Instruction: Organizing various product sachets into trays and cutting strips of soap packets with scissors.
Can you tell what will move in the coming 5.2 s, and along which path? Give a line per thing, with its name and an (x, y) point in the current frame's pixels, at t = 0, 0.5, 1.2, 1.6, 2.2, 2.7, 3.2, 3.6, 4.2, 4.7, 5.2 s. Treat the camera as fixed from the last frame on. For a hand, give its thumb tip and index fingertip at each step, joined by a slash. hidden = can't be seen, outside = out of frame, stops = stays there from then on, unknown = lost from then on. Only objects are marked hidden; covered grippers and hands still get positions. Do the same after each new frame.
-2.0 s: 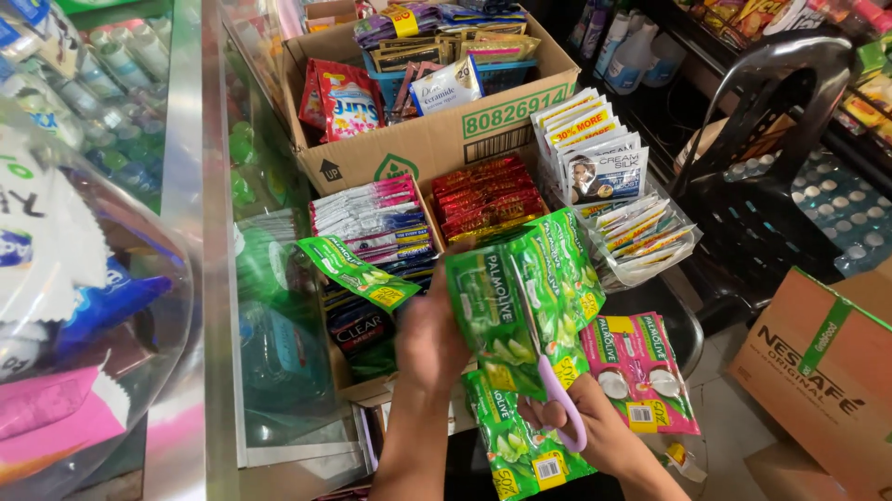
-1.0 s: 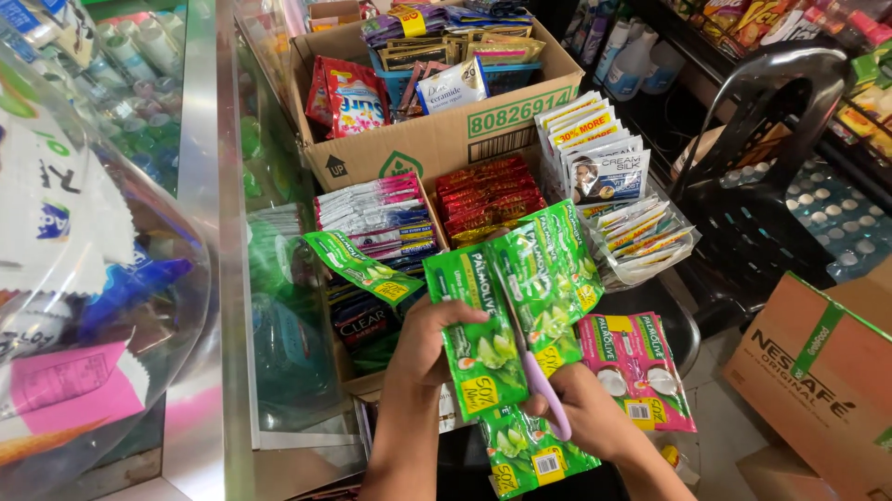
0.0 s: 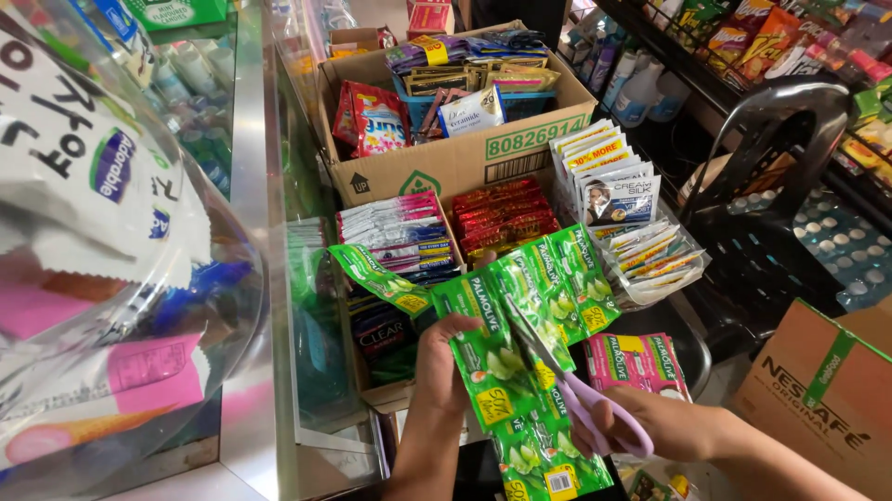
lilac-handled scissors: (569, 385) (557, 363) (552, 362) (554, 363) (548, 357) (566, 324) (555, 367) (569, 346) (542, 419) (592, 428) (569, 431)
green Palmolive sachet strip: (530, 299) (547, 310) (547, 305) (550, 303) (553, 301) (548, 285) (554, 283) (549, 274) (547, 304) (498, 251) (527, 265)
green Palmolive sachet: hidden hidden hidden hidden hidden (480, 333) (462, 307) (372, 243) (382, 288) stops
left hand: (476, 324)/(495, 264) (504, 347)/(524, 333) (498, 351)/(518, 288) (493, 349)/(518, 327) (497, 348)/(525, 312) (474, 315)/(488, 273) (458, 280)/(463, 238) (385, 245)/(325, 210) (500, 288)/(516, 289) (446, 274)/(458, 243) (485, 307)/(495, 277)
right hand: (592, 406)/(598, 448) (578, 403)/(594, 411) (562, 404)/(571, 410) (553, 399)/(574, 412) (552, 391)/(567, 405) (546, 357)/(557, 365) (543, 354)/(552, 311) (546, 324)/(569, 305) (537, 362)/(552, 361) (558, 471)/(575, 434) (558, 470)/(561, 448)

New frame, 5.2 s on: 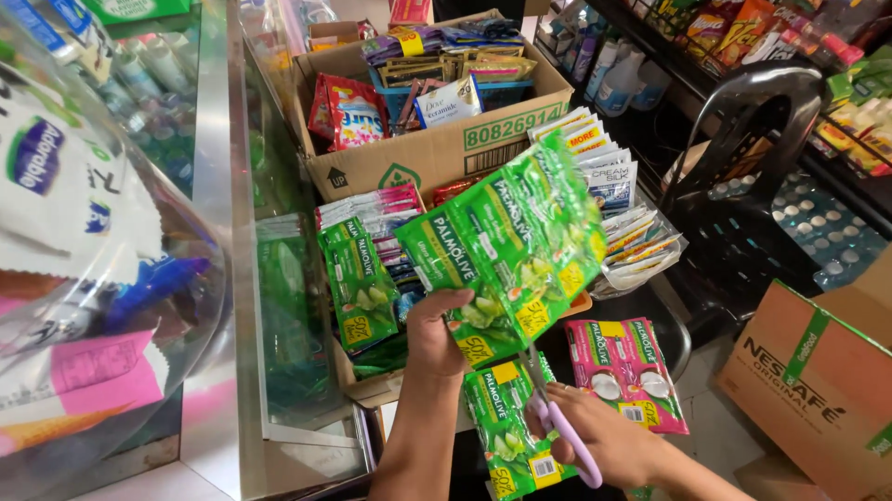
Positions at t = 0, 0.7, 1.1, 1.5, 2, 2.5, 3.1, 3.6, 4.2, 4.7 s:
lilac-handled scissors: (551, 413) (544, 394) (541, 393) (542, 386) (542, 384) (541, 380) (543, 380) (539, 373) stops
green Palmolive sachet strip: (505, 250) (523, 241) (524, 241) (535, 250) (532, 246) (545, 260) (547, 269) (545, 275) stops
left hand: (464, 294)/(474, 264) (466, 300)/(472, 273) (456, 296)/(469, 267) (469, 304)/(482, 273) (467, 302)/(483, 271) (475, 318)/(495, 279) (483, 335)/(494, 308) (484, 341)/(497, 319) (486, 347)/(503, 323) (482, 342)/(493, 323)
right hand: (539, 451)/(544, 430) (538, 430)/(565, 426) (538, 423)/(558, 430) (539, 420)/(564, 422) (538, 414)/(555, 423) (533, 407)/(544, 414) (525, 403)/(540, 414) (528, 398)/(521, 408) (537, 389)/(514, 402) (522, 397)/(526, 404)

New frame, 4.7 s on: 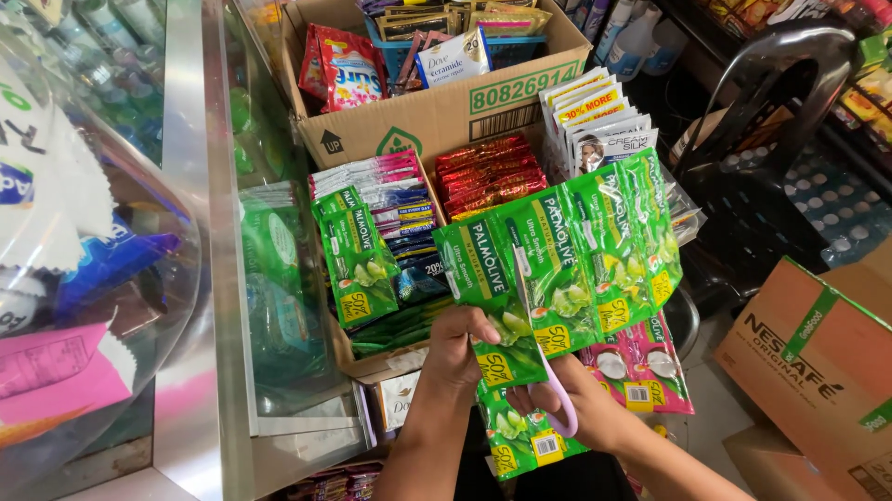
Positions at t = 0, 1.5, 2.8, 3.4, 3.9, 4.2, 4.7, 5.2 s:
lilac-handled scissors: (545, 365) (557, 372) (547, 359) (541, 351) (573, 365) (562, 334) (549, 324) (541, 303)
green Palmolive sachet strip: (560, 262) (563, 260) (567, 266) (561, 263) (546, 267) (571, 272) (574, 263) (583, 263)
left hand: (486, 330)/(499, 310) (492, 337)/(515, 293) (492, 336)/(513, 312) (489, 331)/(507, 309) (484, 328)/(485, 339) (505, 347)/(528, 315) (500, 339)/(523, 311) (494, 331)/(505, 324)
right hand: (529, 393)/(532, 398) (556, 411)/(565, 427) (541, 395)/(555, 416) (532, 394)/(560, 407) (585, 410)/(608, 437) (567, 375)/(587, 403) (546, 358)/(574, 398) (544, 326)/(560, 371)

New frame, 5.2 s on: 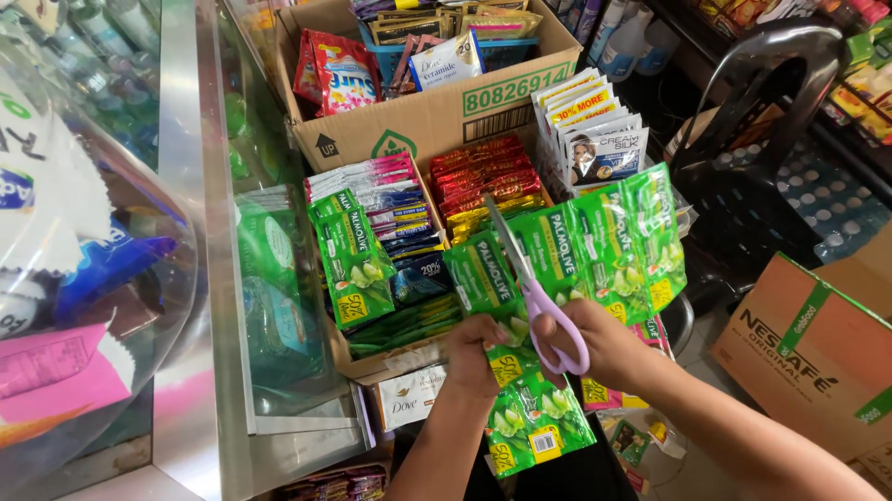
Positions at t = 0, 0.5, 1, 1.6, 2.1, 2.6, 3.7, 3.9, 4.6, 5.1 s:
lilac-handled scissors: (537, 301) (549, 333) (700, 262) (685, 262) (717, 257) (743, 265) (549, 402) (554, 395) (552, 386) (551, 381)
green Palmolive sachet strip: (578, 260) (527, 240) (592, 231) (578, 238) (596, 217) (558, 215) (487, 244) (502, 254) stops
green Palmolive sachet: (485, 299) (461, 281) (583, 396) (446, 289) (399, 274) stops
left hand: (492, 330)/(503, 323) (479, 302)/(486, 226) (567, 349)/(600, 321) (413, 283)/(418, 243) (485, 236)/(421, 153) (512, 277)/(509, 222) (438, 259)/(459, 232) (444, 258)/(470, 238) (435, 242)/(466, 228) (438, 240)/(462, 224)
right hand: (540, 324)/(557, 368) (538, 334)/(558, 271) (626, 265)/(660, 261) (613, 275)/(646, 267) (625, 256)/(666, 251) (649, 258)/(670, 257) (545, 430)/(558, 432) (547, 426)/(565, 431) (544, 416)/(559, 422) (544, 412)/(562, 419)

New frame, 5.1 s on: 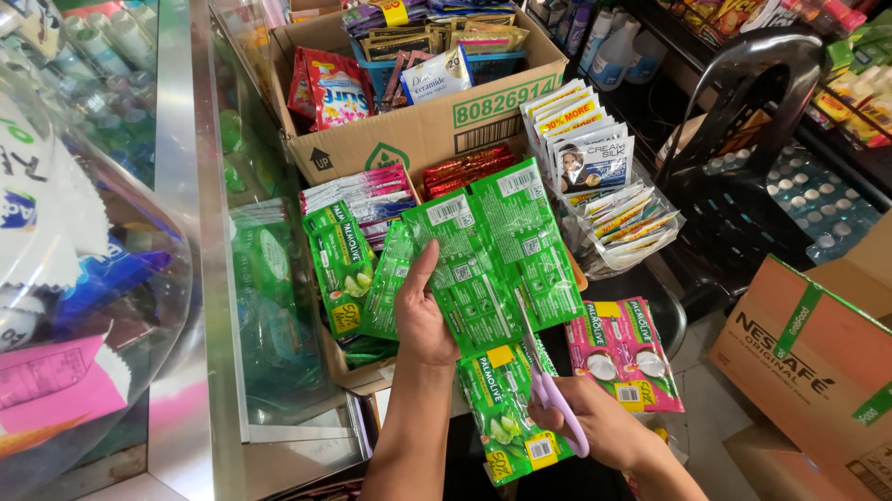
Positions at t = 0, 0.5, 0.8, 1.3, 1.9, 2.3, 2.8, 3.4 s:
lilac-handled scissors: (544, 383) (546, 386) (547, 386) (544, 385) (544, 381) (549, 407) (550, 395) (547, 389)
green Palmolive sachet strip: (492, 259) (488, 260) (506, 271) (500, 271) (499, 276) (482, 270) (497, 275) (498, 281)
left hand: (429, 247)/(453, 231) (425, 249)/(448, 232) (442, 257)/(464, 244) (436, 260)/(458, 247) (435, 265)/(458, 251) (414, 257)/(443, 243) (428, 265)/(454, 249) (429, 274)/(459, 258)
right hand: (538, 414)/(555, 420) (543, 417)/(562, 430) (541, 415)/(560, 425) (540, 416)/(562, 426) (539, 413)/(562, 422) (547, 443)/(563, 446) (545, 427)/(563, 440) (539, 420)/(558, 435)

